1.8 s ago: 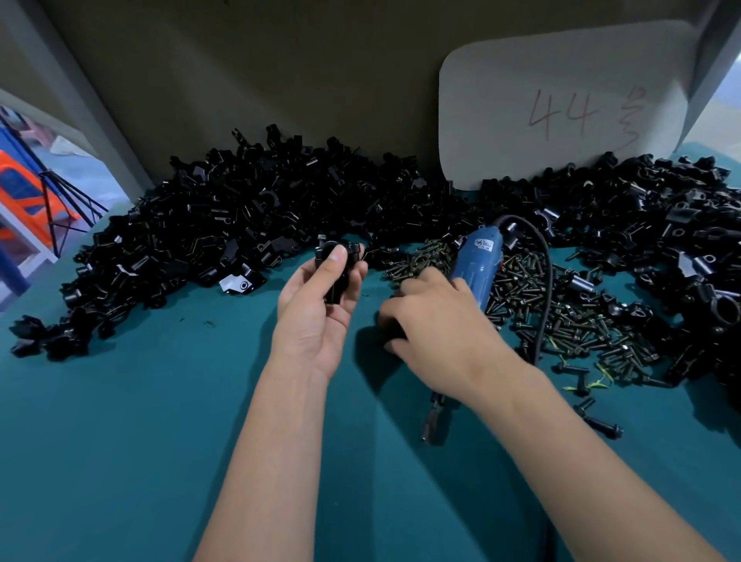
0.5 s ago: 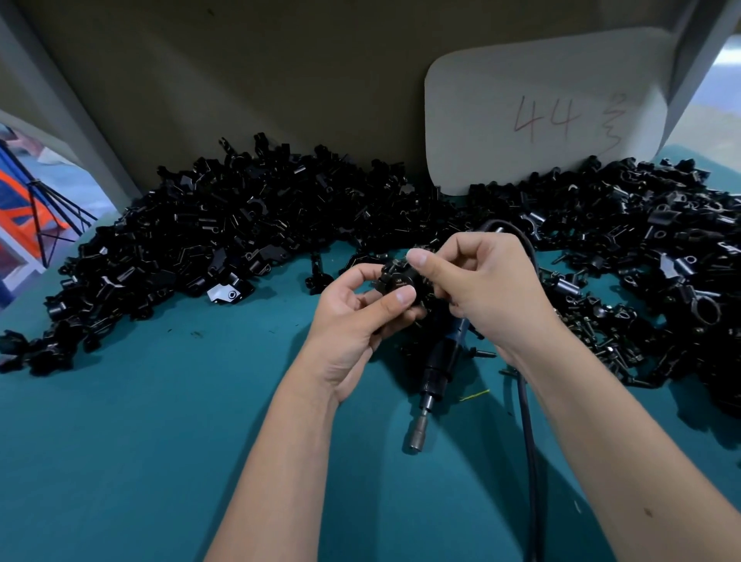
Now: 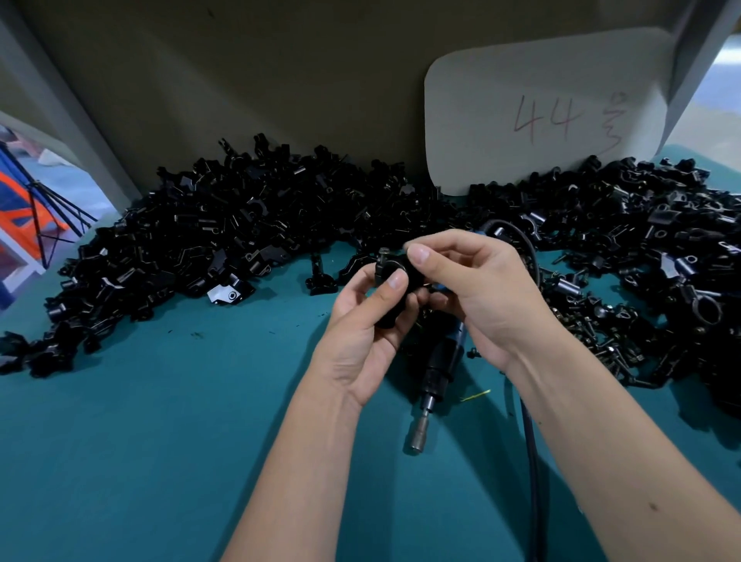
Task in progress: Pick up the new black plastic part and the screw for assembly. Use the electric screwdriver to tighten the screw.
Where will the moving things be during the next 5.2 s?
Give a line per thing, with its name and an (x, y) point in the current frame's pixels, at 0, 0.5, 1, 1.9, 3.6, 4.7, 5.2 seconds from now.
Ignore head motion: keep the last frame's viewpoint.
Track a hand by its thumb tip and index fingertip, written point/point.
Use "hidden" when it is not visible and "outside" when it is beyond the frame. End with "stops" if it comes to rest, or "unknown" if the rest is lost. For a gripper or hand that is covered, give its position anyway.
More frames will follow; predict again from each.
blue electric screwdriver: (447, 336) (447, 336) (447, 336) (447, 336) (602, 202) hidden hidden
black ring clamp assembly: (396, 284) (395, 289) (378, 292) (395, 301) (407, 308) stops
left hand: (408, 277)/(406, 265) (395, 254)/(406, 262) (373, 252)/(404, 265) (389, 258)/(429, 297) (408, 293)/(409, 306) (417, 300)/(416, 312) (412, 301)/(413, 312)
right hand: (409, 254)/(407, 256) (398, 263)/(400, 265) (412, 250)/(390, 252) (399, 272)/(407, 282) (604, 127)/(600, 157) unknown

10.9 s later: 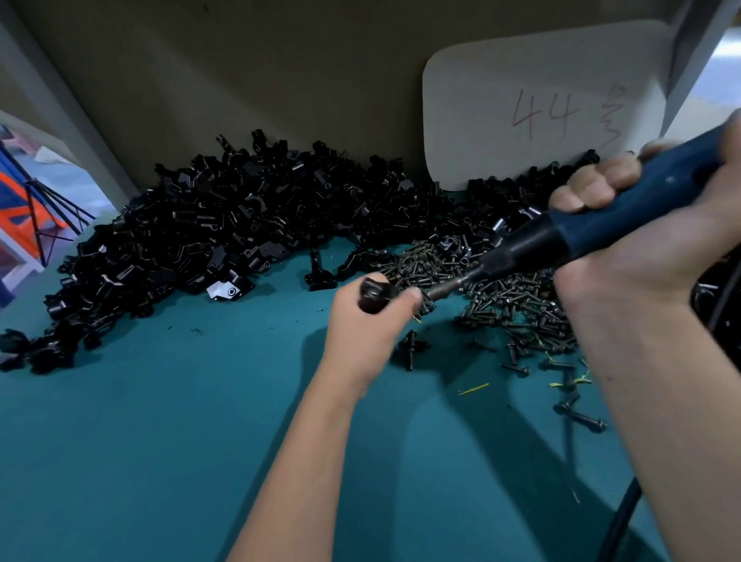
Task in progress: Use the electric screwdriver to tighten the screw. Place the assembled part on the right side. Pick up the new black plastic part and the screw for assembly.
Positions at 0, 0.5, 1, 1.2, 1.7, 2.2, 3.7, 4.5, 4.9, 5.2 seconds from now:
blue electric screwdriver: hidden hidden (600, 206) (586, 210) (471, 284) (457, 305) (463, 324) stops
black ring clamp assembly: (382, 297) (393, 312) (409, 320) (404, 314) (365, 296) (389, 285) hidden hidden hidden hidden
curved black clamp half: hidden hidden hidden hidden hidden hidden hidden hidden (488, 221) (383, 266)
left hand: (419, 293)/(386, 311) (389, 282)/(385, 310) (412, 292)/(402, 315) (404, 287)/(395, 310) (341, 260)/(377, 291) (373, 271)/(398, 272) outside (536, 273)/(545, 255) (426, 259)/(439, 251) (326, 295)/(328, 263)

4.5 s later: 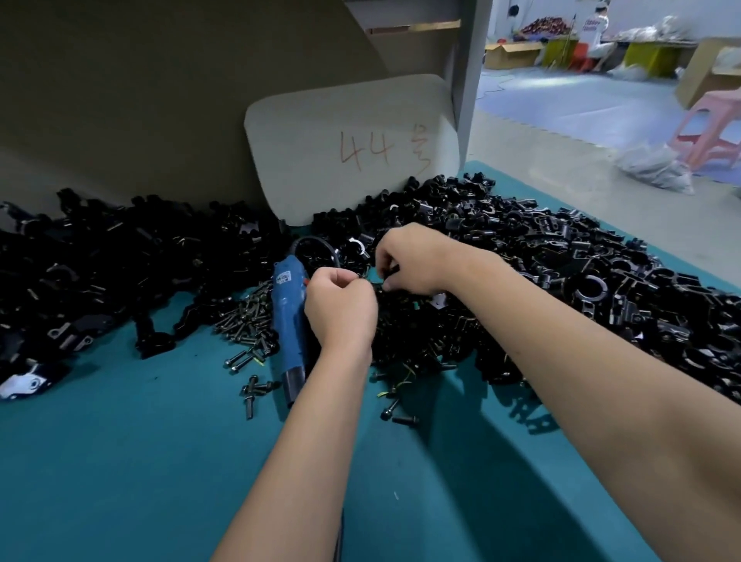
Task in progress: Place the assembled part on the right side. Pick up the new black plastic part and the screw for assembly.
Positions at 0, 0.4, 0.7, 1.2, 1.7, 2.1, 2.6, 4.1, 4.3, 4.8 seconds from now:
black clamp half with stem: (152, 340) (152, 340) (143, 331) (159, 356) (203, 373) (174, 378) (191, 342) (194, 330) (178, 348) (173, 339)
curved black clamp half: hidden (297, 260) (202, 321) (194, 328) (248, 285) (244, 283) (238, 289) (235, 282) (220, 294) (230, 302)
left hand: (355, 297)/(359, 280) (243, 306)/(251, 297) (159, 361)/(160, 325) (177, 342)/(157, 324) (231, 356)/(237, 357) (217, 374)/(212, 364) (179, 324)/(203, 317) (164, 312)/(187, 331) (143, 312)/(183, 332) (174, 330)/(188, 318)
right hand: (388, 282)/(383, 276) (278, 266)/(269, 266) (181, 325)/(180, 320) (179, 335)/(179, 325) (253, 291)/(235, 273) (247, 312)/(241, 269) (241, 320)/(234, 277) (228, 291)/(219, 271) (214, 307)/(212, 283) (225, 323)/(223, 296)

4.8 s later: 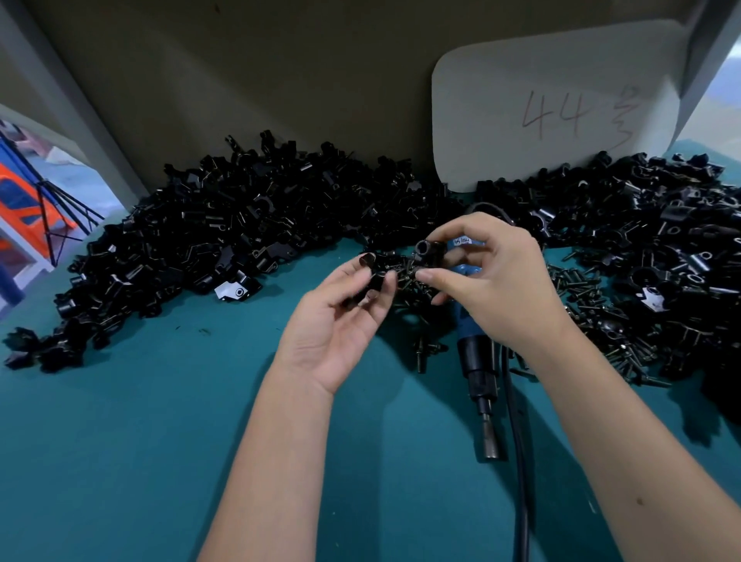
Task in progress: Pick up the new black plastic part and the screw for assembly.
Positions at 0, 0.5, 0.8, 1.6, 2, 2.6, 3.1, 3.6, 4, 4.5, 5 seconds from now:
black clamp half with stem: (366, 278) (390, 288) (378, 291) (423, 288) (437, 293) (441, 296) (436, 290) (450, 296) (444, 287) (436, 285) (438, 287)
curved black clamp half: (430, 254) (416, 260) (400, 258) (443, 268) (453, 275) (455, 280) (452, 281) (465, 288) (458, 276) (447, 276) (441, 279)
small dark screw: hidden hidden hidden hidden hidden (462, 256) (441, 264) (450, 267) (444, 255) (432, 259) (438, 269)
left hand: (375, 270)/(383, 261) (393, 268)/(392, 272) (375, 269)/(397, 257) (419, 262)/(437, 266) (431, 266)/(442, 272) (436, 275)/(441, 273) (430, 276)/(439, 276) (452, 283)/(447, 274) (455, 284)/(437, 264) (444, 279)/(430, 268) (455, 287)/(435, 285)
right hand: (418, 273)/(426, 246) (405, 274)/(409, 253) (392, 272)/(402, 257) (447, 235)/(456, 267) (521, 314)/(526, 301) (473, 249)/(470, 243) (442, 241)/(446, 271) (459, 266)/(456, 267) (456, 248)/(452, 255) (447, 257)/(443, 257) (439, 227)/(469, 286)

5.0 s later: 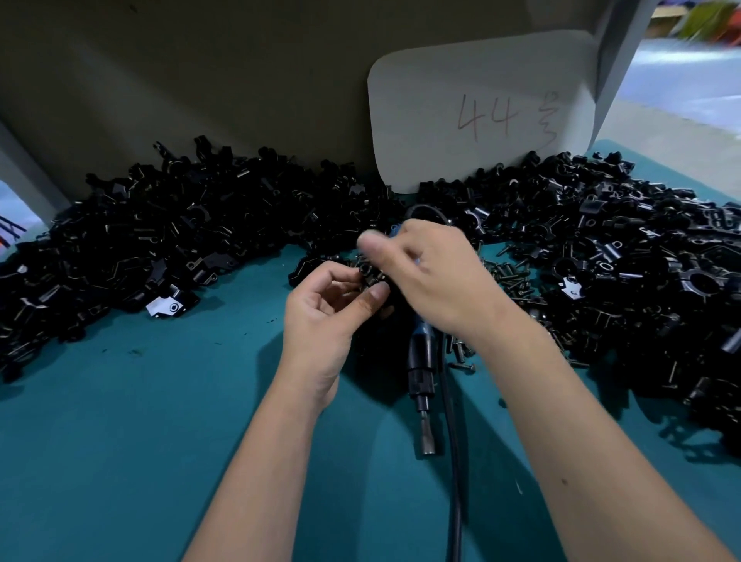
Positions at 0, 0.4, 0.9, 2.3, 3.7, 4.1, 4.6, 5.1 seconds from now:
black clamp half with stem: (370, 290) (358, 298) (365, 304) (356, 302) (343, 311) (339, 308) (335, 303) (341, 290)
curved black clamp half: (374, 281) (369, 283) (377, 286) (366, 284) (361, 286) (359, 283) (353, 278) (360, 279)
small dark screw: hidden hidden (464, 302) (380, 260) (359, 262) (355, 260) (344, 253) (338, 254)
left hand: (387, 289)/(368, 287) (360, 276)/(350, 287) (388, 299)/(359, 287) (378, 293)/(377, 276) (367, 290)/(372, 281) (361, 285)/(363, 282) (350, 283)/(358, 275) (357, 281)/(345, 257)
right hand: (363, 231)/(401, 287) (483, 277)/(477, 276) (459, 315)/(465, 295) (382, 264)/(390, 261) (358, 262)/(383, 274) (355, 254)/(376, 272) (355, 248)/(345, 260) (341, 250)/(378, 263)

